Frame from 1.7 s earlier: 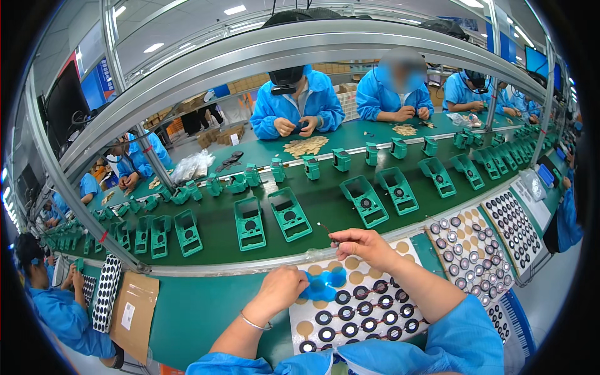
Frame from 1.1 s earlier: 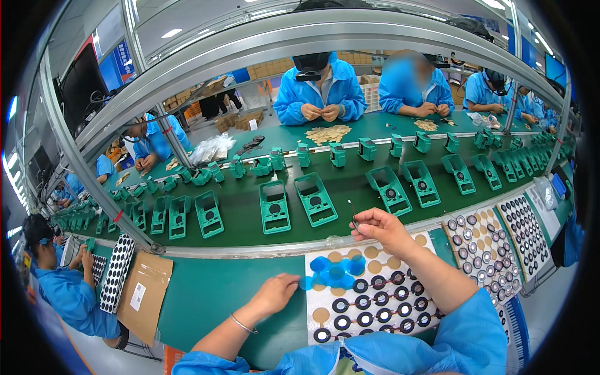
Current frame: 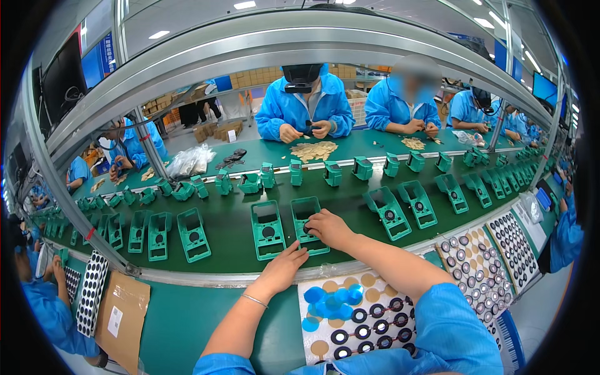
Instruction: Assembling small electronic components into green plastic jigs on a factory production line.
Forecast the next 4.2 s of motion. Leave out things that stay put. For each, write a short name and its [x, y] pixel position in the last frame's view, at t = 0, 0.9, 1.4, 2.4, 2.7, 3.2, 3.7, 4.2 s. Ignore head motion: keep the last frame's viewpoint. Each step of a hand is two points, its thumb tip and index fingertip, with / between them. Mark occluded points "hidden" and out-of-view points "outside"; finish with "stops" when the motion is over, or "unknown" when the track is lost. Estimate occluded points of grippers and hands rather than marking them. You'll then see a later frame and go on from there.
small round black speaker: [339, 337] [339, 337] [339, 337] [299, 305] [299, 303] [302, 288] [299, 290] [316, 275]
round blue film: hidden hidden hidden [299, 306] [299, 304] [294, 302] [290, 300] [287, 298]
left hand: [293, 267]/[306, 254] [294, 270]/[309, 254] [299, 303]/[303, 295] [297, 296]/[295, 294] [291, 292]/[290, 289] [288, 291]/[292, 288] [288, 294]/[290, 293] [286, 300]/[286, 299]
right hand: [312, 232]/[309, 226] [315, 237]/[311, 231] [337, 244]/[332, 235] [319, 278]/[309, 285] [310, 291]/[291, 298] [303, 299]/[297, 280] [301, 302]/[294, 284] [319, 279]/[311, 266]

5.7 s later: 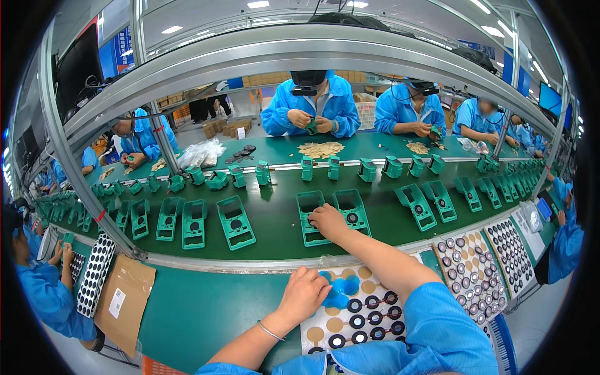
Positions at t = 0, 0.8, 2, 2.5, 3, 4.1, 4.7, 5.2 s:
small round black speaker: [312, 221] hidden [350, 214] stops
small round black speaker: [354, 306] [354, 306] [354, 306] hidden hidden [315, 277] [320, 268] [328, 269]
left hand: [329, 288]/[325, 286] [321, 286]/[319, 284] [348, 310]/[350, 302] [338, 305]/[338, 299] [339, 310]/[335, 301] [326, 278]/[324, 274] [318, 272]/[320, 268] [325, 272]/[326, 272]
right hand: [312, 223]/[311, 219] [321, 228]/[318, 223] [338, 246]/[331, 221] [328, 261]/[321, 235] [340, 255]/[334, 238] [337, 288]/[330, 282] [332, 280]/[332, 261] [341, 280]/[331, 263]

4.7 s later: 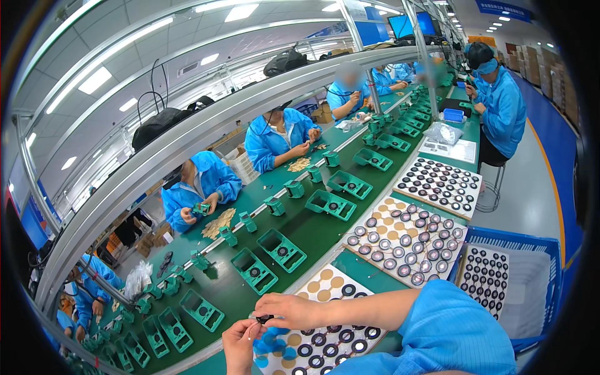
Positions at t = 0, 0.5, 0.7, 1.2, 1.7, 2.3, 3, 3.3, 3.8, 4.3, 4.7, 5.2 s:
small round black speaker: [264, 319] [269, 316] [270, 304] [266, 299] [268, 302] [266, 278] hidden hidden hidden hidden hidden hidden
round blue film: hidden hidden [270, 323] [270, 337] hidden hidden hidden hidden hidden hidden hidden hidden
green plastic housing: [202, 309] [202, 309] [202, 309] [202, 309] [202, 309] [220, 300] [225, 296] [227, 296] [229, 295] stops
left hand: [256, 325]/[259, 321] [261, 322]/[264, 321] [264, 328]/[266, 328] [268, 335]/[265, 334] [249, 330]/[250, 323] [235, 323]/[232, 314] [239, 322]/[238, 315] [240, 321]/[240, 315] [241, 321]/[242, 312] stops
right hand: [267, 325]/[257, 314] [276, 321]/[261, 314] [275, 310]/[261, 301] [272, 304]/[259, 294] [272, 305]/[260, 296] [265, 282]/[261, 276] [233, 301]/[231, 300] [236, 300]/[233, 298] [241, 298]/[234, 297] [241, 298]/[234, 296] [242, 309]/[233, 293] [239, 300]/[235, 291]

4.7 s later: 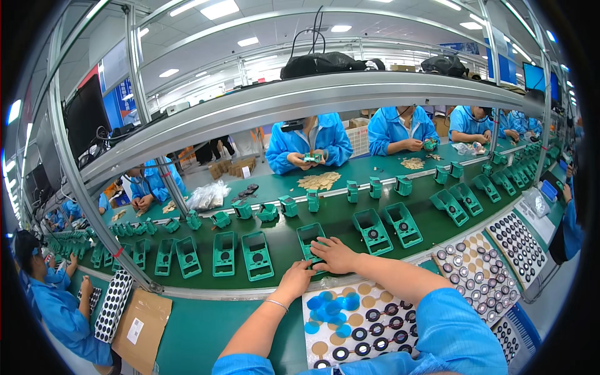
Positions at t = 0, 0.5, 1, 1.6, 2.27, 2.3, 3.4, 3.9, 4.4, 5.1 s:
small round black speaker: [372, 316] [372, 316] [372, 316] [358, 311] [340, 303] [337, 300] [331, 300] [347, 285] [333, 288] [298, 248]
round blue film: hidden hidden hidden hidden [339, 302] [336, 299] [326, 308] [317, 309] [311, 309] hidden
green plastic housing: [314, 246] [316, 247] [326, 247] stops
left hand: [308, 278]/[315, 272] [309, 277]/[317, 269] [356, 298]/[359, 294] [369, 313]/[367, 309] [328, 290]/[327, 291] [324, 288]/[323, 289] [321, 303]/[325, 303] [310, 310]/[311, 310] [302, 305]/[301, 302] [282, 290]/[280, 278]
right hand: [315, 268]/[313, 249] [318, 258]/[316, 248] [382, 288]/[381, 282] [368, 292]/[368, 280] [353, 290]/[347, 293] [350, 291]/[341, 296] [335, 312]/[327, 290] [341, 297]/[335, 277] [339, 297]/[331, 279] [302, 254]/[300, 245]

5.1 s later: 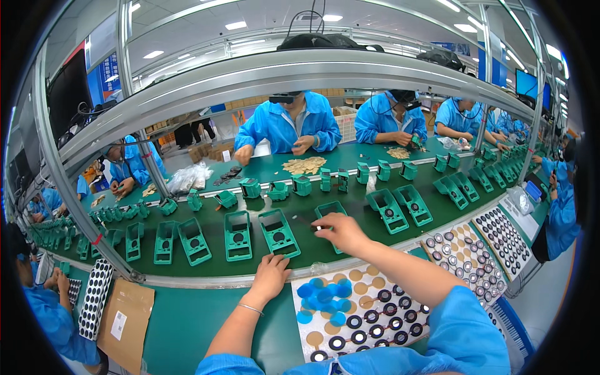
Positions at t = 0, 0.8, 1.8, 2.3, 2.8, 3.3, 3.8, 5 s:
small round black speaker: [317, 228] hidden hidden [290, 240] stops
small round black speaker: [384, 296] [384, 296] [384, 296] [384, 296] [384, 296] [372, 297] [359, 298] [337, 314]
left hand: [290, 274]/[287, 262] [293, 276]/[291, 260] [288, 274]/[292, 260] [408, 267]/[437, 282] [460, 337]/[471, 343] [350, 298]/[352, 290] [351, 296]/[350, 292] [327, 313]/[330, 311]
right hand: [318, 235]/[314, 225] [289, 242]/[284, 238] [292, 248]/[283, 235] unknown

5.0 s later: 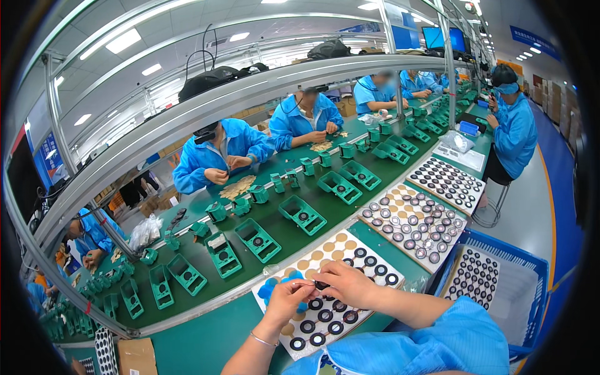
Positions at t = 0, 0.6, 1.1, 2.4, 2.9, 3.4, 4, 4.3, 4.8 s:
small round black speaker: [321, 284] [323, 292] [310, 286] [304, 289] [302, 292] [304, 274] [284, 254] [253, 243] [237, 258]
round blue film: hidden hidden hidden hidden [302, 292] [285, 295] hidden hidden hidden
left hand: [311, 286]/[314, 285] [311, 291]/[314, 290] [301, 288]/[304, 288] [297, 290]/[302, 292] [297, 293]/[299, 294] [281, 299]/[280, 300] [251, 284]/[240, 272] [254, 284]/[246, 274] [258, 288]/[253, 281]
right hand: [324, 294]/[315, 277] [325, 301]/[314, 282] [315, 295]/[300, 281] [314, 296]/[299, 282] [312, 297]/[298, 283] [312, 274]/[303, 267] [289, 252]/[284, 247] [258, 246]/[255, 240] [243, 259]/[237, 256]

